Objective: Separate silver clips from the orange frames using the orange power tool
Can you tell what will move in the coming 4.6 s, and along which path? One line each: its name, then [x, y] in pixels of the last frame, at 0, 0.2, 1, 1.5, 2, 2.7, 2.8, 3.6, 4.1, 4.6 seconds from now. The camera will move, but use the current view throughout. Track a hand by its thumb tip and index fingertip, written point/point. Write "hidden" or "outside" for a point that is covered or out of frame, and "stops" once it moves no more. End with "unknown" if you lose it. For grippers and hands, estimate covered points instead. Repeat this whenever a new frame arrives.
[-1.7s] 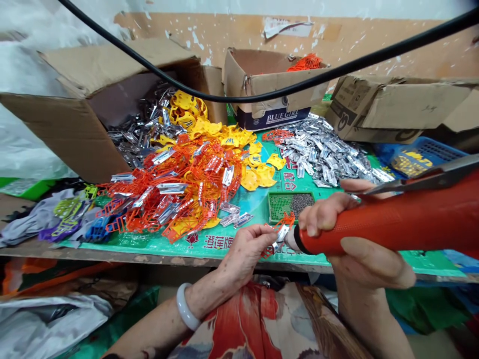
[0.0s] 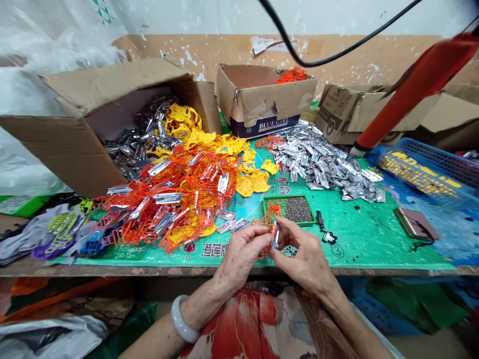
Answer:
orange power screwdriver: [410, 95] [410, 95] [410, 95] [356, 115] [355, 161] [355, 173] [356, 173] [361, 179] [362, 191] [359, 194]
orange plastic frame with silver clip: [269, 231] [270, 231] [268, 237] [290, 247] [285, 244] [282, 246] stops
left hand: [271, 236]/[277, 235] [272, 241]/[282, 236] [272, 241]/[272, 244] [290, 250]/[288, 252] [288, 242]/[283, 246] stops
right hand: [275, 249]/[272, 219] [276, 250]/[272, 220] [385, 156]/[449, 113] [324, 129]/[337, 113] [323, 184]/[320, 170] [322, 196]/[328, 174] [322, 197]/[329, 176] [321, 200]/[333, 178] [315, 209]/[325, 194] [322, 208]/[336, 171]

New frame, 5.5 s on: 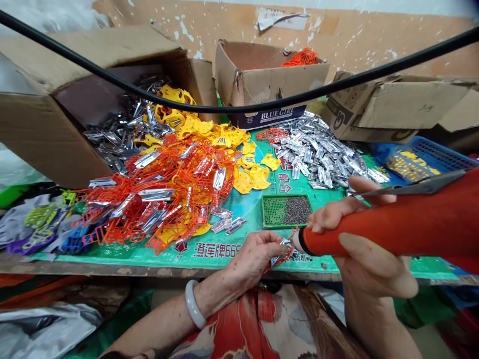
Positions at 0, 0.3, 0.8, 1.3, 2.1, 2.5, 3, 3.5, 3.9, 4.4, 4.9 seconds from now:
orange power screwdriver: hidden [388, 226] [383, 233] hidden [385, 233] [423, 190] outside stops
orange plastic frame with silver clip: [283, 252] [283, 252] [285, 250] [285, 250] [284, 249] [283, 253] [286, 265] [291, 285] [291, 290] [288, 303] [272, 294]
left hand: [289, 250]/[284, 250] [290, 249]/[285, 251] [289, 252]/[285, 252] [290, 252]/[286, 253] [291, 251]/[285, 252] [290, 256]/[285, 254] [297, 269]/[299, 261] [272, 254]/[264, 226] [289, 258]/[290, 254] [290, 276]/[287, 271] [290, 275]/[291, 263]
right hand: [337, 230]/[356, 183] [336, 228]/[354, 198] [340, 235]/[360, 194] [334, 241]/[349, 220] [345, 238]/[354, 210] [378, 193]/[395, 179] [286, 290]/[285, 248] [318, 329]/[308, 257] [320, 327]/[299, 254] [322, 344]/[300, 265] [286, 327]/[291, 277]

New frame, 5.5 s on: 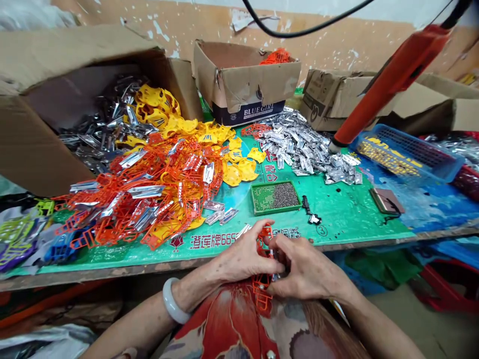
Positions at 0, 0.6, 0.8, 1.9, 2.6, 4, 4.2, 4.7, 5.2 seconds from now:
orange plastic frame with silver clip: [265, 269] [267, 275] [268, 275] [267, 281] [264, 284] [264, 300] stops
left hand: [282, 270]/[276, 223] [281, 280]/[279, 237] [280, 279]/[280, 237] [271, 272]/[276, 239] [272, 291]/[273, 249] [276, 280]/[280, 279] [273, 284]/[282, 272] [279, 292]/[282, 282] [286, 294]/[280, 284]
right hand: [274, 286]/[277, 263] [279, 301]/[273, 268] [279, 299]/[274, 268] [272, 306]/[274, 272] [269, 314]/[274, 274] [278, 329]/[287, 292] [279, 328]/[284, 286] [281, 336]/[290, 291] [280, 334]/[294, 294]

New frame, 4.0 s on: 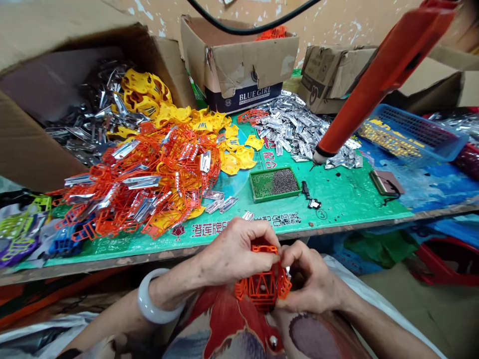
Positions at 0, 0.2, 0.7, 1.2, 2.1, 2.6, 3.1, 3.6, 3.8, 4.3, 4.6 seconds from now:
orange plastic frame with silver clip: [263, 279] [263, 277] [264, 279] [266, 280] [258, 226] [255, 213] [257, 208] [316, 192] [339, 186] stops
left hand: [275, 261]/[279, 259] [272, 265]/[281, 253] [279, 272]/[281, 262] [285, 273]/[279, 264] [267, 230]/[265, 203] [270, 209]/[263, 205] [264, 199]/[259, 193] [238, 196]/[243, 191] [217, 200]/[220, 197] [232, 207]/[236, 209] [247, 195]/[251, 199]
right hand: [278, 305]/[286, 271] [279, 304]/[284, 266] [281, 311]/[289, 271] [280, 309]/[293, 273] [274, 256]/[264, 227] unknown

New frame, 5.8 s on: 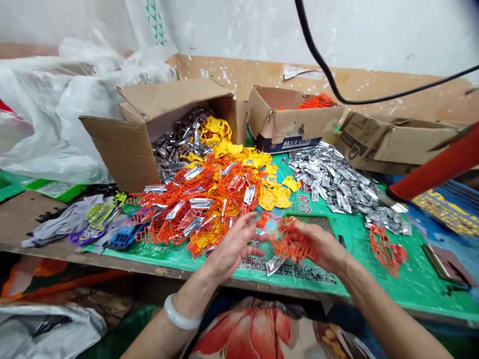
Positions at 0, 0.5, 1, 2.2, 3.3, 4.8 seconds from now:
orange plastic frame: [284, 237] [270, 269] [260, 259] [280, 246] [284, 243] [313, 285]
silver clip: [275, 264] [275, 264] [275, 264] [292, 265] [297, 266] hidden
left hand: [257, 228]/[263, 218] [259, 261]/[261, 251] [250, 249]/[253, 243] [271, 247]/[268, 231] [278, 247]/[272, 232] [299, 266]/[297, 258]
right hand: [292, 222]/[278, 230] [301, 259]/[291, 255] [285, 268]/[281, 271] [305, 272]/[300, 267] [305, 273]/[306, 260] [322, 261]/[305, 259]

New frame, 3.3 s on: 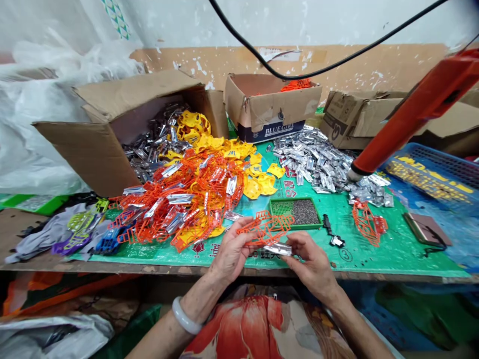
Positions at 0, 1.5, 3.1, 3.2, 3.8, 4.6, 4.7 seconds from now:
orange plastic frame: [265, 229] [291, 265] [292, 272] [291, 269] [293, 270] [296, 267] [296, 267]
left hand: [258, 233]/[253, 221] [277, 249]/[277, 242] [273, 254]/[278, 252] [273, 253]/[278, 252] [273, 251]/[280, 248] stops
right hand: [287, 255]/[286, 243] [299, 241]/[285, 242] [304, 247]/[288, 250] [306, 247]/[293, 251] [300, 261]/[299, 253] [302, 255]/[297, 248] [301, 254]/[297, 248]

